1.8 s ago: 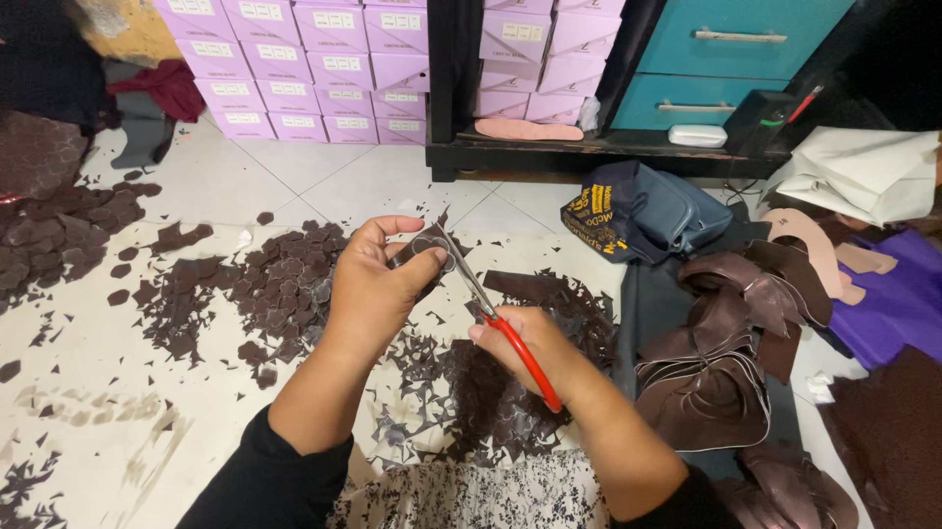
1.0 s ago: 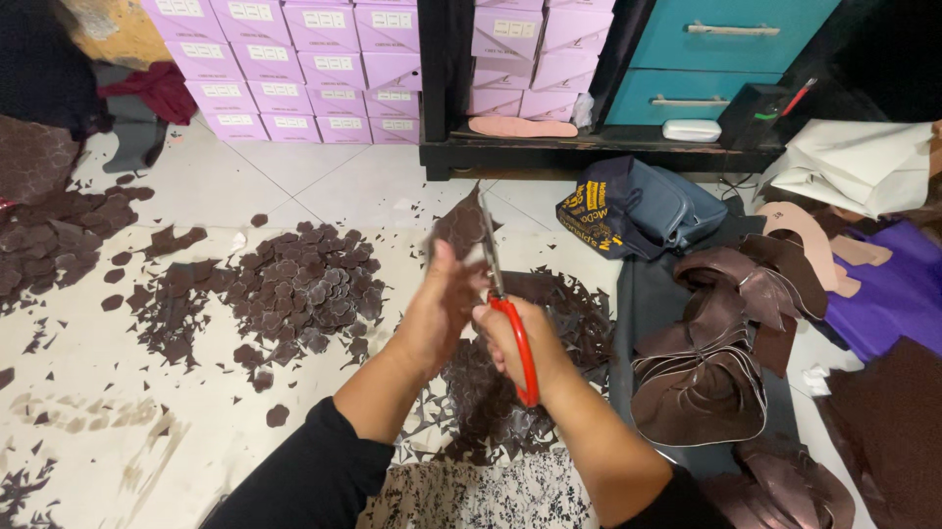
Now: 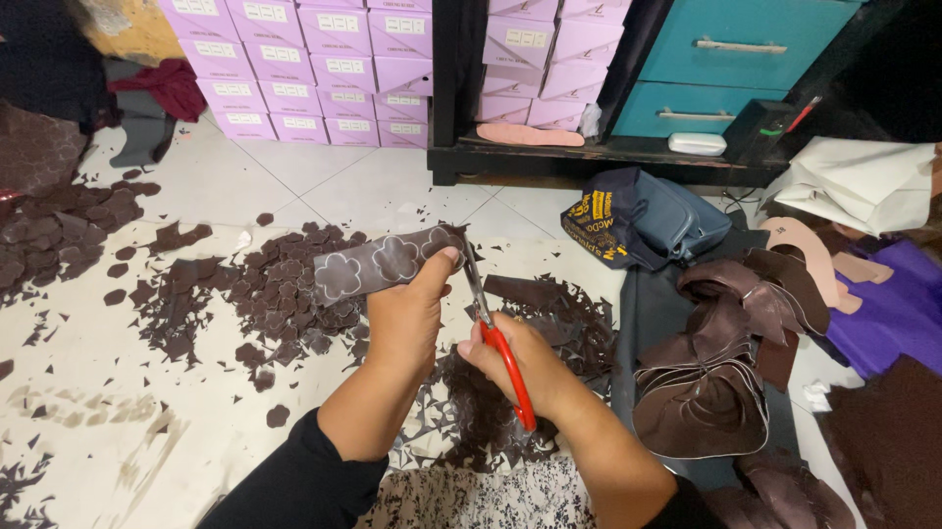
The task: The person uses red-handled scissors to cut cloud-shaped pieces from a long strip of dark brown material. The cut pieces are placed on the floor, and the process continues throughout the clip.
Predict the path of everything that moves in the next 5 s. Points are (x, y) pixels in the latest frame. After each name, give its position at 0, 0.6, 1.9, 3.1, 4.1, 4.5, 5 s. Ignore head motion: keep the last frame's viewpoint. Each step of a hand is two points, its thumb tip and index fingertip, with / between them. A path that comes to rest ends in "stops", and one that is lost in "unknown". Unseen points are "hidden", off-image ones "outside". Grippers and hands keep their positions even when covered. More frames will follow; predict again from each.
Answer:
left hand: (449, 254)/(446, 255) (451, 256)/(445, 249) (447, 252)/(448, 262) (459, 265)/(453, 254) (461, 260)/(457, 261) (463, 264)/(458, 255) (457, 261)/(462, 267)
right hand: (462, 344)/(477, 350) (463, 342)/(470, 355) (474, 336)/(469, 358) (474, 335)/(481, 353) (484, 320)/(493, 354) (487, 323)/(485, 346) (481, 317)/(484, 344)

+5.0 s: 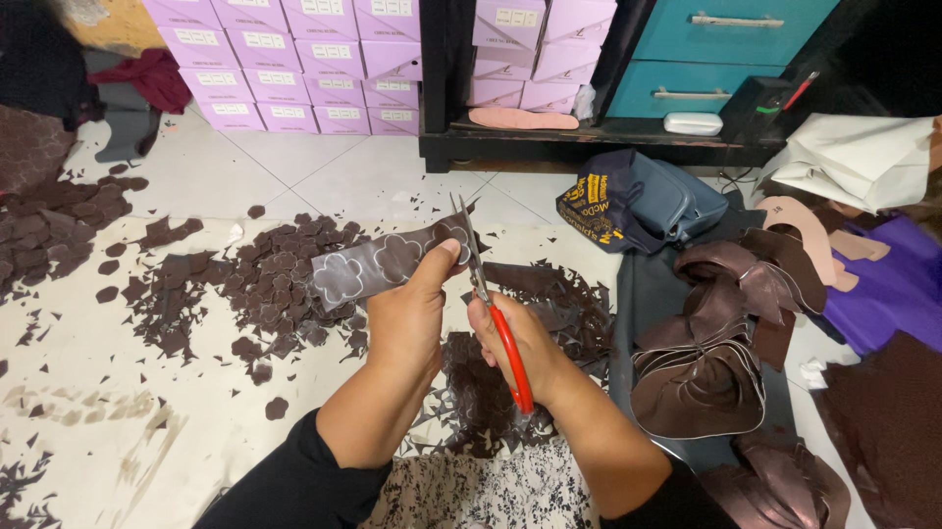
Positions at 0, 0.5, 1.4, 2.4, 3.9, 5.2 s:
dark brown strip with traced cloud shapes: (391, 260) (393, 262) (388, 264) (386, 266) (368, 247) (378, 220)
left hand: (448, 247)/(453, 253) (451, 246)/(456, 252) (447, 248)/(446, 252) (447, 246)/(453, 261) (433, 245)/(427, 242) (433, 239)/(426, 237)
right hand: (473, 304)/(478, 331) (471, 303)/(474, 329) (465, 305)/(469, 330) (466, 308)/(467, 331) (466, 311)/(496, 342) (465, 308)/(479, 346)

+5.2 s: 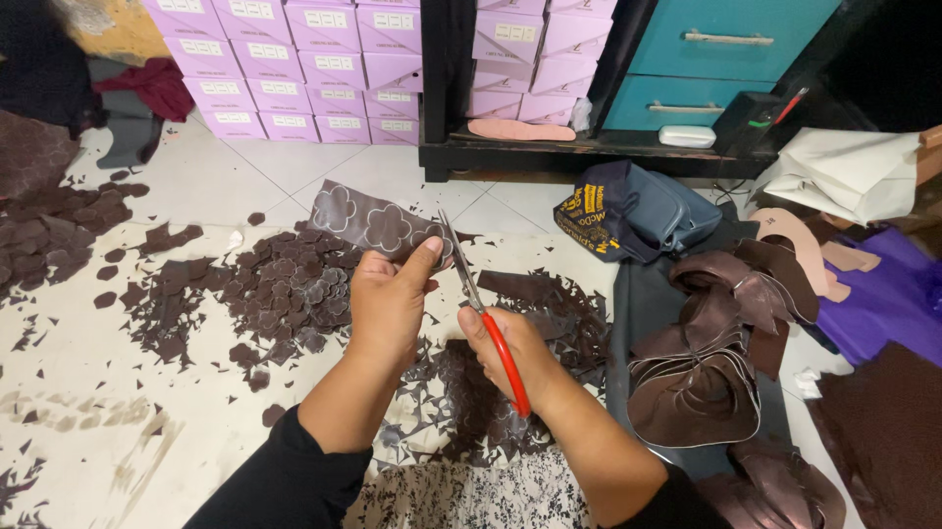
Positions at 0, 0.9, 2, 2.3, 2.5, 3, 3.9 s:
dark brown strip with traced cloud shapes: (381, 225) (384, 208) (393, 194) (398, 200) (399, 199) (411, 204) (419, 209)
left hand: (435, 244)/(428, 243) (438, 249)/(429, 236) (438, 255)/(419, 206) (441, 253)/(426, 211) (442, 251)/(426, 210) (435, 251)/(426, 223) (448, 254)/(447, 239)

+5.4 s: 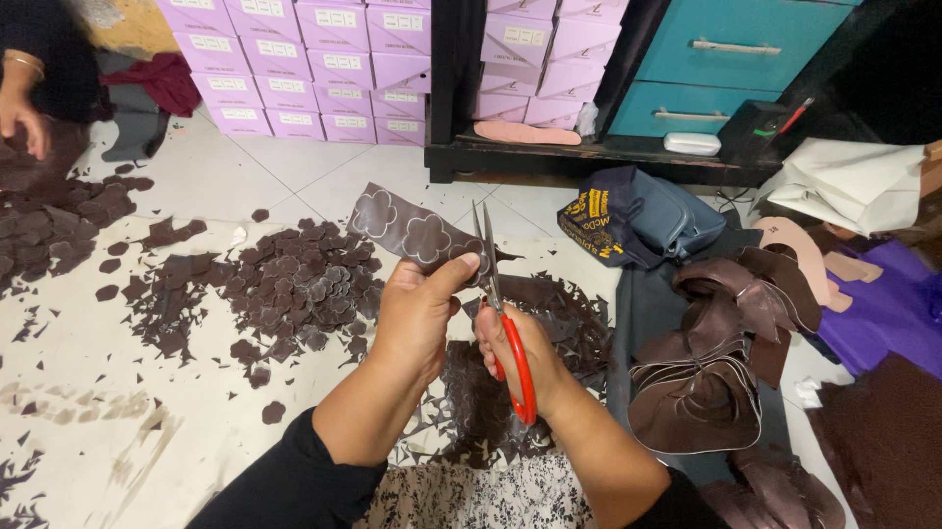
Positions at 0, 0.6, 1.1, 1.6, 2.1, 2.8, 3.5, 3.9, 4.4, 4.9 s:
dark brown strip with traced cloud shapes: (417, 234) (410, 229) (434, 199) (441, 201) (452, 207) (456, 212) (463, 223) (468, 222) (476, 224) (485, 220)
left hand: (470, 256)/(460, 251) (459, 259)/(451, 248) (456, 252)/(449, 246) (454, 249)/(451, 228) (452, 255)/(452, 230) (440, 252)/(433, 204) (450, 259)/(426, 201) (447, 255)/(433, 225) (450, 260)/(433, 235) (451, 261)/(443, 259)
right hand: (487, 311)/(484, 340) (480, 313)/(488, 347) (475, 316)/(478, 342) (482, 312)/(483, 346) (477, 316)/(487, 347) (470, 325)/(484, 357) (477, 322)/(488, 351) (480, 323)/(491, 355) (478, 326)/(483, 349) (474, 333)/(478, 347)

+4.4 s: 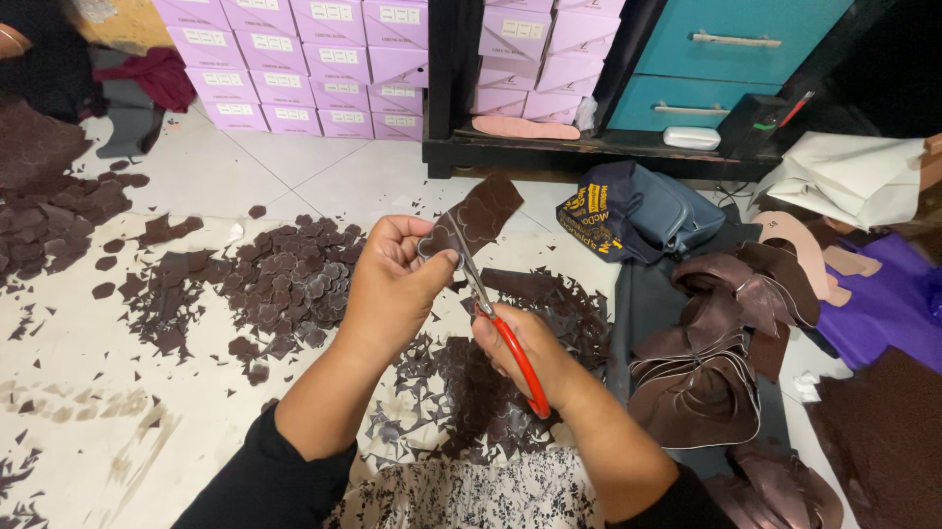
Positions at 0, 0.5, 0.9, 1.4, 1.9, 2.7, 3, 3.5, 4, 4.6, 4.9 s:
dark brown strip with traced cloud shapes: (474, 217) (483, 214) (479, 216) (482, 209) (470, 206) (470, 204) (469, 208) (468, 209) (483, 207) (498, 225) (496, 227)
left hand: (448, 254)/(431, 229) (449, 255)/(442, 254) (458, 261)/(448, 254) (457, 256)/(448, 255) (459, 255)/(447, 257) (452, 250)/(438, 253) (449, 248)/(440, 252) (461, 256)/(450, 246) (457, 242)/(463, 249) (460, 246)/(465, 257) (458, 248)/(461, 260)

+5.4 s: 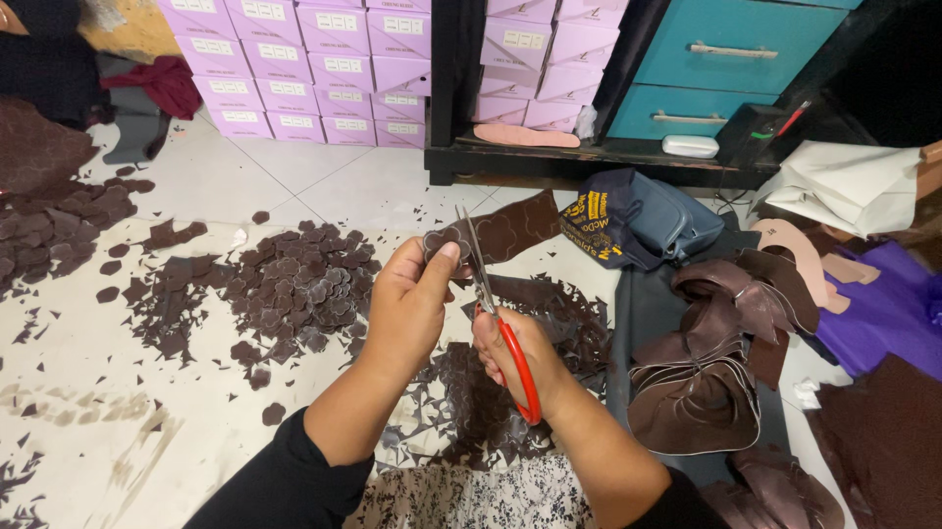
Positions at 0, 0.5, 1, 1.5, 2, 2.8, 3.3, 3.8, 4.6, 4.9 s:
dark brown strip with traced cloud shapes: (497, 235) (506, 252) (512, 253) (512, 260) (496, 266) (491, 281) (494, 282) (498, 289) (504, 261) (507, 243)
right hand: (483, 317)/(484, 348) (479, 317)/(482, 345) (491, 314)/(482, 344) (486, 316)/(481, 346) (478, 323)/(479, 351) (471, 326)/(469, 344) (473, 324)/(475, 349) (471, 335)/(468, 349) (486, 325)/(476, 342) (483, 318)/(480, 343)

